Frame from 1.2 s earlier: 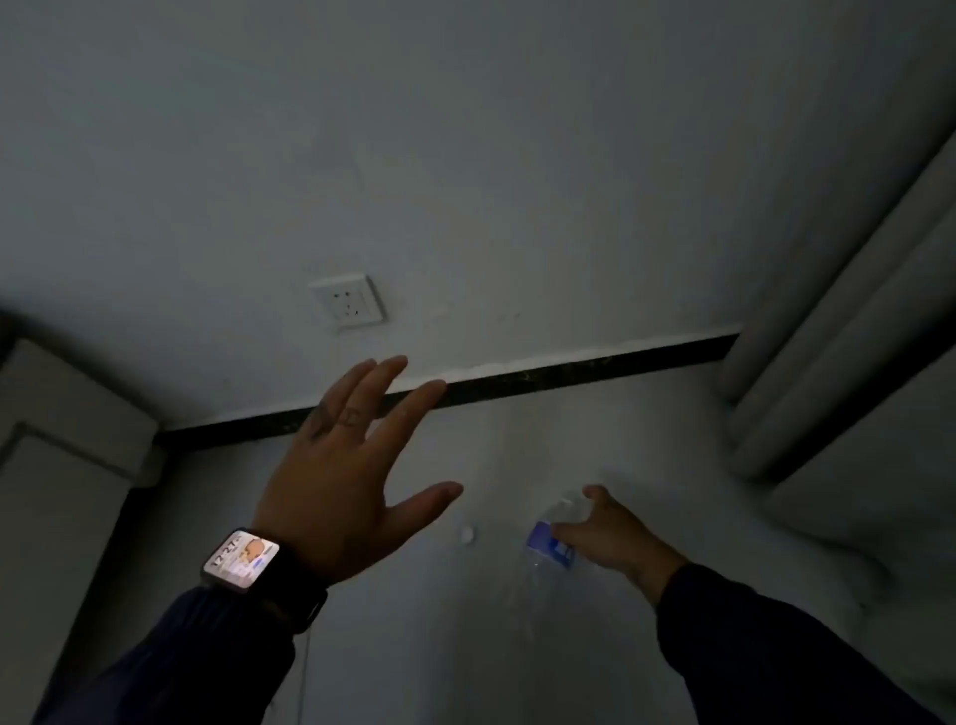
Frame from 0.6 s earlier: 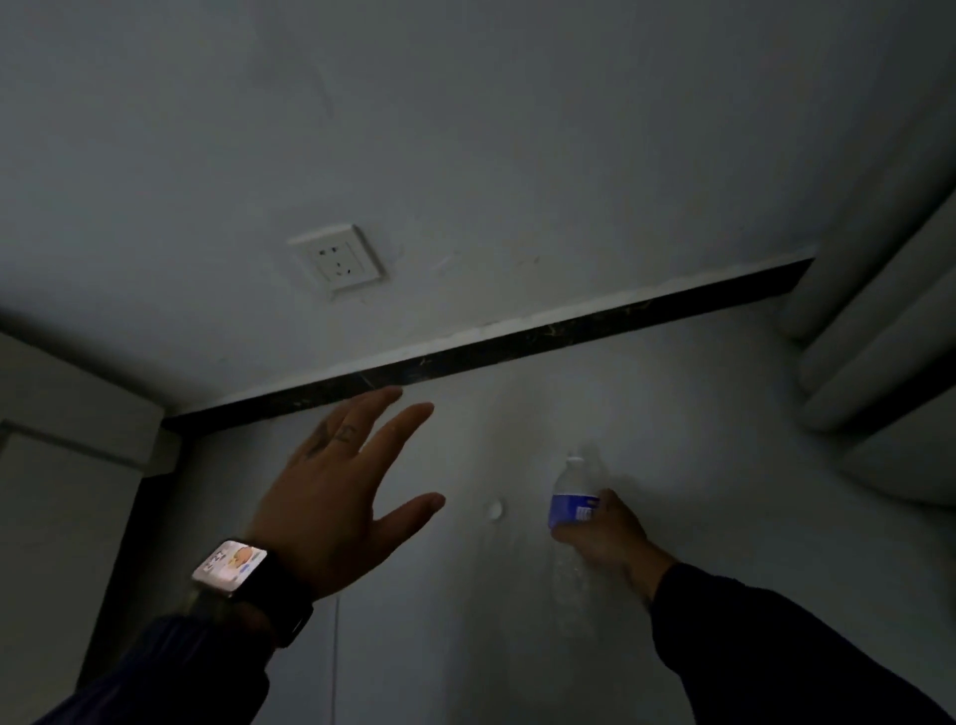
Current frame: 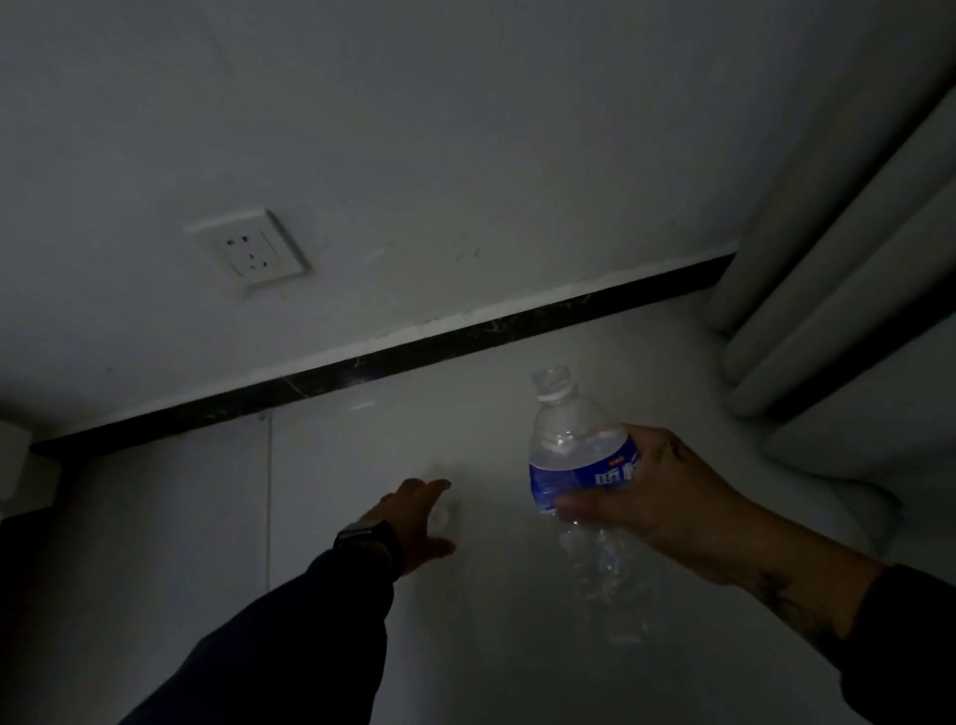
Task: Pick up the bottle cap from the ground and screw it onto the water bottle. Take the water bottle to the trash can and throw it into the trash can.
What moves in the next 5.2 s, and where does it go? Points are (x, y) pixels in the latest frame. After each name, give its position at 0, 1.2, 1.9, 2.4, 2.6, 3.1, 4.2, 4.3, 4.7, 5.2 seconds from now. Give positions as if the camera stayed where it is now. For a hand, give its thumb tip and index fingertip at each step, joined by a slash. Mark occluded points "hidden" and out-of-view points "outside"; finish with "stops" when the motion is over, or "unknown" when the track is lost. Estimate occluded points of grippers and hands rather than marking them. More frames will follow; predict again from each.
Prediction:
clear plastic water bottle with blue label: (593, 508) (557, 376) (489, 386) (490, 394) (500, 383) hidden hidden hidden hidden hidden
white bottle cap: (441, 516) (376, 301) (355, 416) (365, 434) (354, 406) hidden hidden hidden hidden hidden
left hand: (457, 547)/(447, 479) (418, 337)/(412, 270) (384, 385)/(399, 420) (381, 378)/(408, 431) (411, 400)/(410, 388) unknown
right hand: (557, 510)/(558, 459) (492, 373)/(527, 366) (551, 366)/(515, 323) (547, 393)/(490, 345) (510, 409)/(512, 392) unknown

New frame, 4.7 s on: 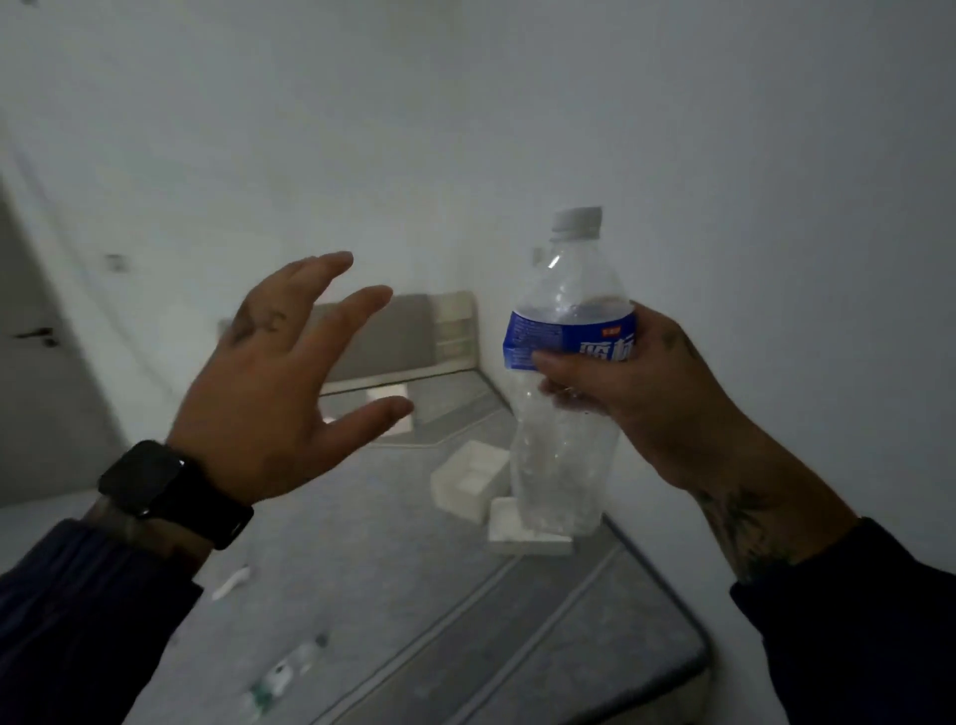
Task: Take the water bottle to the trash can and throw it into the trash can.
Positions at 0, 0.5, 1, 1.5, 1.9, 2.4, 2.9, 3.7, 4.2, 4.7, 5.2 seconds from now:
clear plastic water bottle with blue label: (568, 380) outside outside outside outside outside outside (22, 274) (94, 326) (143, 431) (145, 461)
white bottle cap: (577, 221) outside outside outside outside outside outside (18, 244) (93, 303) (146, 410) (151, 445)
left hand: (408, 396)/(381, 293) outside outside outside outside outside outside outside (59, 325)/(57, 314) (116, 410)/(113, 400) (117, 423)/(115, 412)
right hand: (539, 363)/(546, 323) outside outside outside outside outside outside (12, 268)/(24, 264) (87, 322)/(95, 319) (141, 428)/(145, 423) (145, 454)/(160, 449)

